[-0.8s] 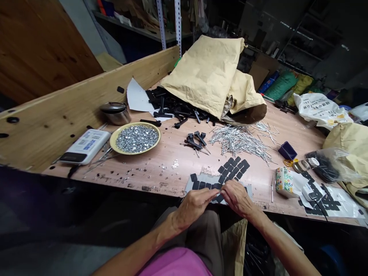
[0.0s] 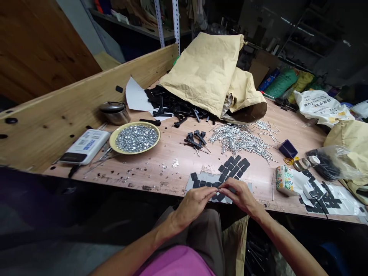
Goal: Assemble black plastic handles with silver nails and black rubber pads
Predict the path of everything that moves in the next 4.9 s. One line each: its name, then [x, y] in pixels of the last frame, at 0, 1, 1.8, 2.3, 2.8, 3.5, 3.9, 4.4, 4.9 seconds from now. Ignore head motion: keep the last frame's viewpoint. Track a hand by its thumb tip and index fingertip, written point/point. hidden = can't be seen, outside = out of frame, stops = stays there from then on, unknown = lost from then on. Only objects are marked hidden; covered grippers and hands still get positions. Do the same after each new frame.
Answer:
black plastic handle with silver nail: [217, 191] [207, 187] [164, 172] [164, 167] [178, 168] [188, 171] [189, 171] [170, 162] [162, 161]
small silver washer: hidden hidden hidden hidden [183, 162] [189, 165] [191, 167] hidden hidden
left hand: [216, 192]/[220, 195] [209, 187]/[211, 193] [168, 170]/[174, 169] [165, 166]/[171, 166] [179, 165]/[187, 168] [188, 171]/[193, 168] [190, 172]/[196, 169] [174, 161]/[177, 160] [164, 159]/[168, 159]
right hand: [220, 190]/[218, 192] [217, 183]/[215, 185] [182, 170]/[178, 169] [183, 159]/[181, 161] [183, 161]/[187, 160] [193, 169]/[188, 168] [195, 171]/[189, 168] [198, 167]/[197, 170] [179, 158]/[176, 160]

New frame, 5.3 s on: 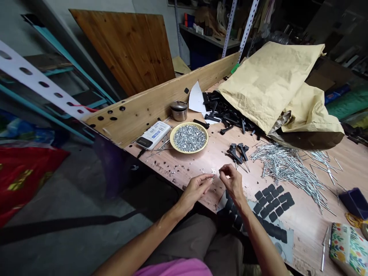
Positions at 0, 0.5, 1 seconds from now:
black plastic handle with silver nail: [211, 177] [228, 189] [234, 191]
small silver washer: [220, 171] [233, 186] [237, 189]
left hand: [216, 179]/[217, 177] [230, 191]/[233, 190] [235, 196]/[235, 188]
right hand: [221, 172]/[219, 172] [235, 187]/[238, 186] [239, 197]/[234, 195]

